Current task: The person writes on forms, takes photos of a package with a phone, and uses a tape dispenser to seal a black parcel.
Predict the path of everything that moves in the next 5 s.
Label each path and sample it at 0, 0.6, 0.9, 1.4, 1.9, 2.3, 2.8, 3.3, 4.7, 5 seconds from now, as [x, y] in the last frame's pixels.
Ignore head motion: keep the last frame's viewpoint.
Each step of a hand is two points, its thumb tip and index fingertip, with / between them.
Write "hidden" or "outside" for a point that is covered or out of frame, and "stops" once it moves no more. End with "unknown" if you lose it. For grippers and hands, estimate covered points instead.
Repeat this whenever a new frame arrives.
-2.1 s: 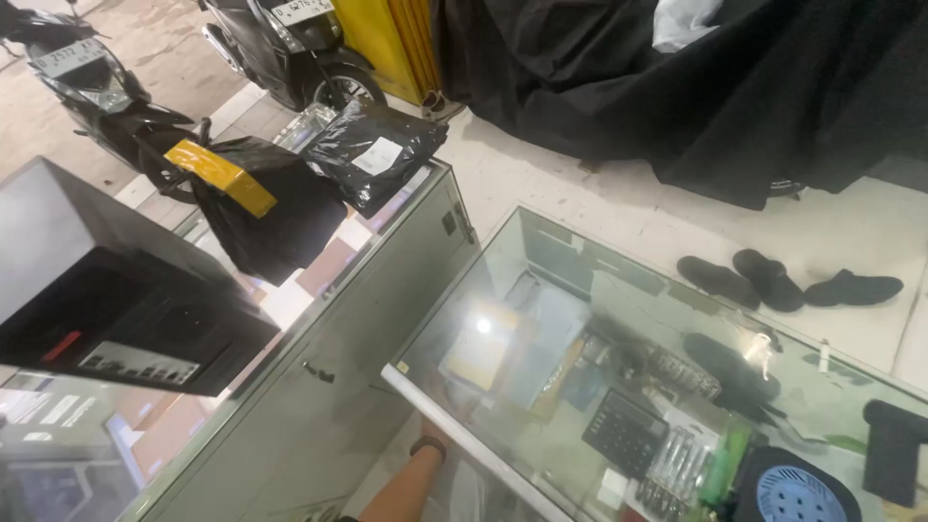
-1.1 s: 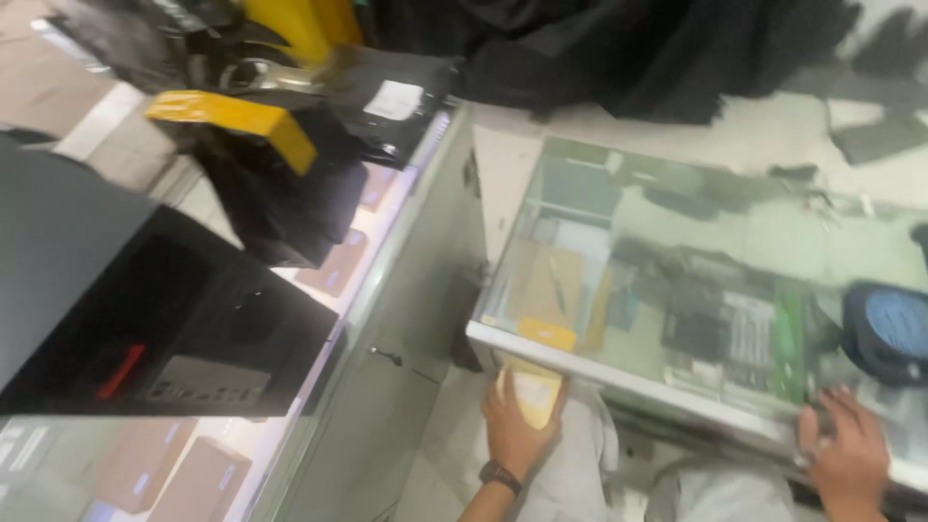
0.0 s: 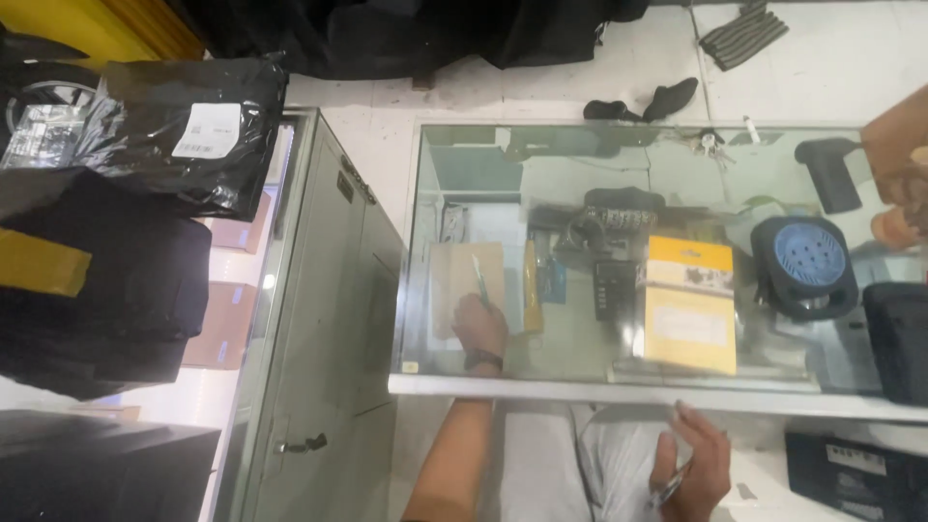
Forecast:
yellow product box: [687, 304] [687, 304] [687, 304] [693, 259] [683, 256] stops
receipt book with tan cover: [465, 283] [471, 298] [478, 321] [508, 447] [539, 510] [569, 381] [527, 310] [527, 308] [544, 315] [543, 315]
white backing sheet: hidden hidden hidden hidden hidden [592, 401] [603, 355] [702, 364] [715, 441] [719, 448]
clear and black pen: [671, 484] outside outside [686, 374] hidden hidden hidden [793, 464] outside outside
green and white pen: [480, 280] [558, 285] [558, 285] [558, 285] hidden hidden hidden hidden hidden hidden
left hand: [491, 310]/[483, 310] [472, 317]/[435, 313] [499, 335]/[483, 346] [498, 436]/[469, 410] [527, 495]/[478, 434] [561, 401]/[548, 347] [448, 212]/[429, 195] [570, 307]/[585, 290] [555, 298]/[578, 294] [556, 296]/[580, 292]
right hand: [681, 431]/[682, 418] [664, 515]/[661, 510] [670, 521]/[672, 513] [682, 347]/[688, 328] [587, 482]/[591, 429] [617, 375]/[629, 346] [665, 394]/[673, 372] [772, 418]/[783, 397] [794, 491]/[801, 465] [799, 496]/[806, 473]

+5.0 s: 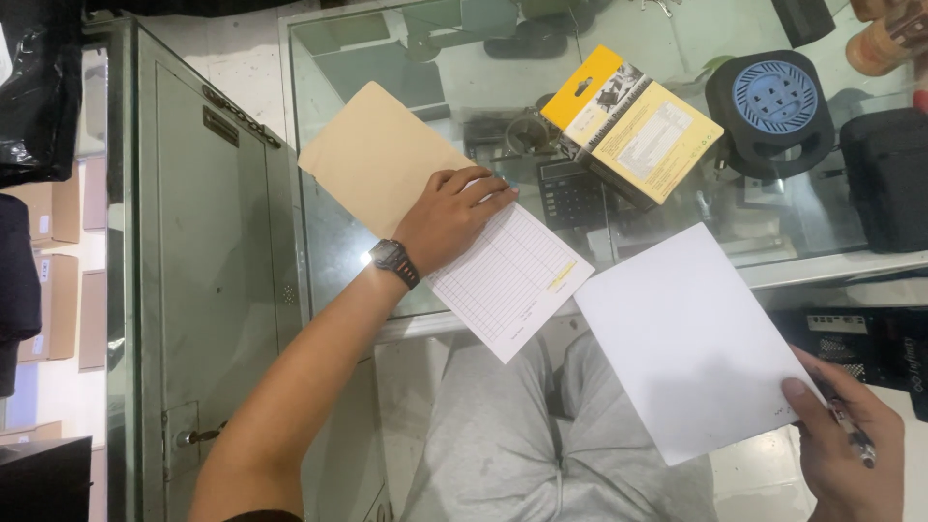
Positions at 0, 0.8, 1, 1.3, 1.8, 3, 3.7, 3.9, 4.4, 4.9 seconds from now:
receipt book with tan cover: [447, 220] [436, 220] [436, 218] [451, 228] [442, 199] [437, 187] [440, 189] stops
white backing sheet: [693, 342] [655, 329] [548, 295] [585, 296] hidden [567, 239] stops
clear and black pen: [847, 423] [818, 403] [636, 294] [615, 275] [565, 226] [512, 212] stops
left hand: [485, 203]/[511, 193] [470, 188]/[477, 192] [500, 197]/[504, 175] [494, 211]/[499, 179] [500, 182]/[495, 150] [492, 176]/[482, 149] stops
right hand: [784, 379]/[791, 351] [745, 355]/[750, 323] [601, 288]/[609, 264] [603, 271]/[603, 251] [512, 234]/[512, 226] [462, 226]/[475, 222] stops

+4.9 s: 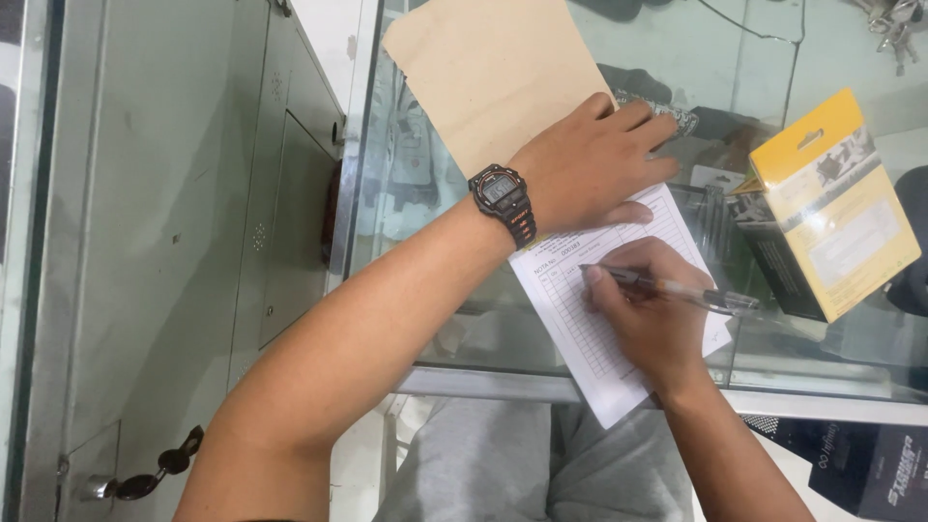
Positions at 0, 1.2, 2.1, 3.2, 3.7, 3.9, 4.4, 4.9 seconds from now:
clear and black pen: [670, 289] [679, 281] [682, 281] [683, 281] [690, 278] [693, 280] [759, 276] [682, 283]
left hand: [642, 215]/[644, 179] [641, 215]/[652, 176] [642, 215]/[651, 177] [643, 214]/[660, 176] stops
right hand: [593, 266]/[607, 273] [598, 262]/[618, 269] [602, 258]/[617, 268] [603, 256]/[621, 261] [614, 253]/[627, 253] [613, 253]/[628, 254] [673, 240]/[689, 244] [601, 276]/[613, 264]

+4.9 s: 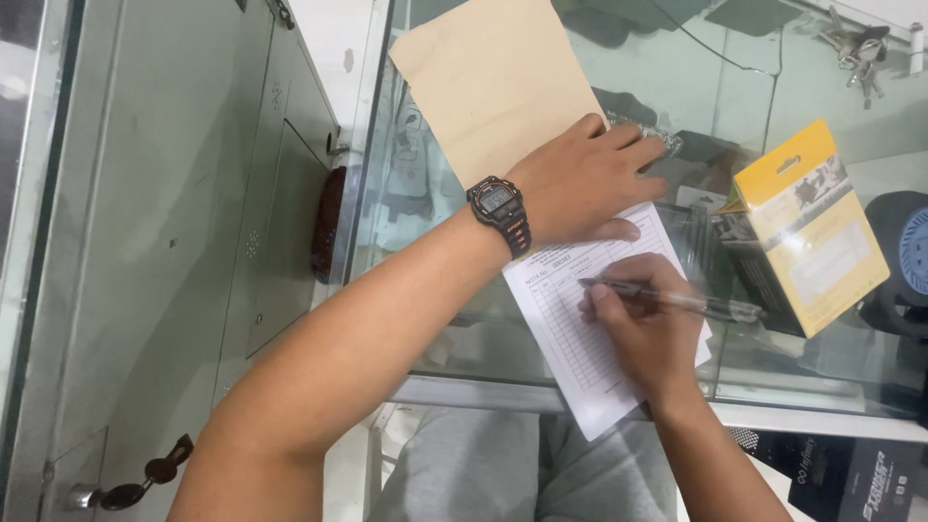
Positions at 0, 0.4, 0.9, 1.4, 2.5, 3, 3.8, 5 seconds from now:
clear and black pen: [673, 299] [652, 311] [656, 309] [659, 311] [676, 309] [672, 305] [677, 304] [684, 303]
right hand: [596, 290]/[607, 279] [578, 294]/[592, 289] [584, 293]/[595, 290] [587, 293]/[600, 289] [597, 288]/[608, 283] [596, 286]/[604, 281] [602, 283]/[614, 277] [612, 281]/[622, 275]

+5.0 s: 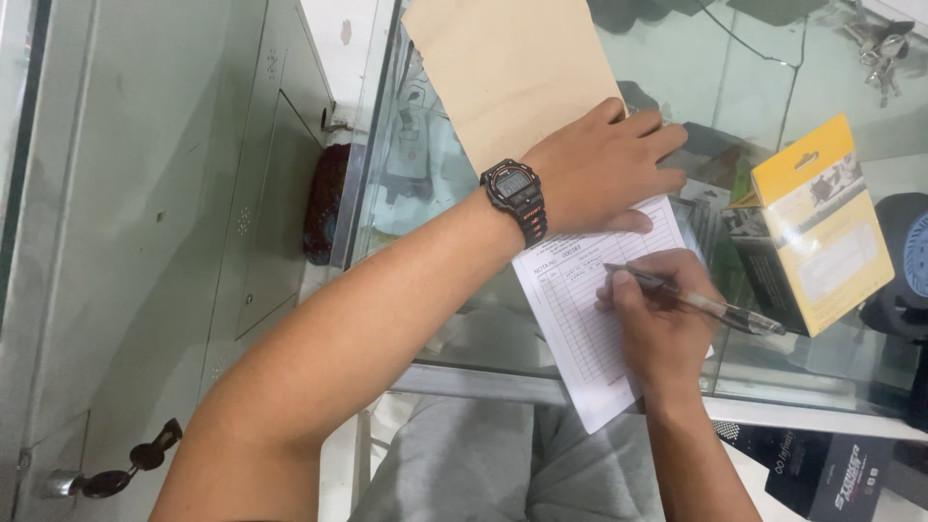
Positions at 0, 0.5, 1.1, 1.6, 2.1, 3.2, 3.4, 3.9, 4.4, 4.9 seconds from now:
clear and black pen: [695, 299] [718, 300] [696, 297] [672, 310] [667, 308] [673, 306] [674, 303] [675, 303] [680, 300] [684, 298]
right hand: [621, 274]/[632, 267] [639, 269]/[650, 268] [618, 275]/[633, 276] [592, 286]/[604, 290] [590, 285]/[602, 287] [597, 283]/[608, 284] [597, 281]/[611, 286] [600, 279]/[612, 285] [608, 274]/[619, 281] [608, 272]/[617, 279]

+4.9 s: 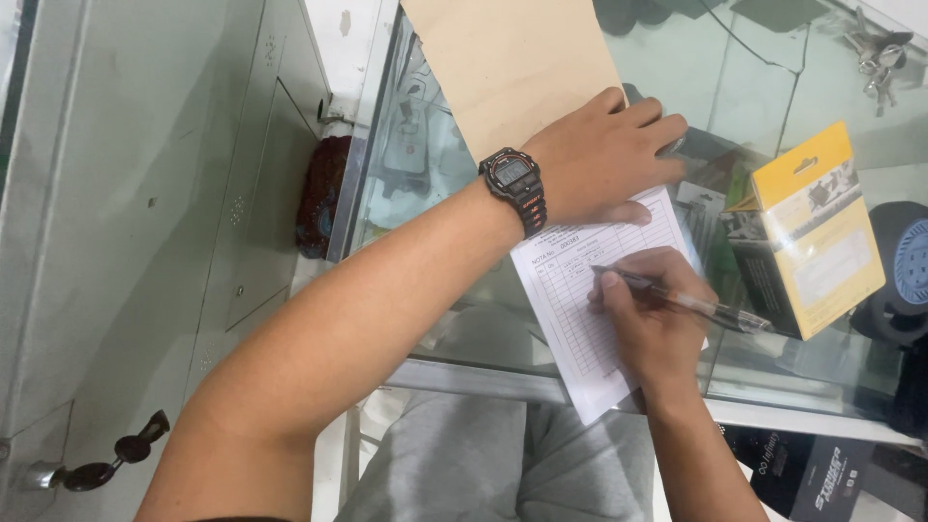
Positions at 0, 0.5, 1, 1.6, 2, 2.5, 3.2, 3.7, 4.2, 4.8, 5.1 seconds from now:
clear and black pen: [682, 297] [684, 300] [688, 298] [803, 260] [729, 253] [732, 256] [736, 257] [743, 253] [747, 251] [774, 275] [671, 311]
left hand: [641, 219]/[654, 180] [642, 219]/[655, 179] [641, 219]/[653, 179] [642, 212]/[651, 189] [640, 196]/[653, 186] [639, 197]/[651, 186] [639, 195]/[652, 185] [639, 194]/[649, 185] [638, 193]/[650, 185] [638, 188]/[650, 179] [637, 179]/[648, 173]
right hand: [606, 270]/[615, 277] [611, 270]/[623, 277] [618, 268]/[630, 275] [698, 239]/[720, 245] [651, 235]/[662, 232] [652, 234]/[661, 235] [655, 236]/[666, 236] [668, 232]/[677, 232] [671, 230]/[681, 229] [685, 249]/[696, 249] [586, 293]/[600, 285]

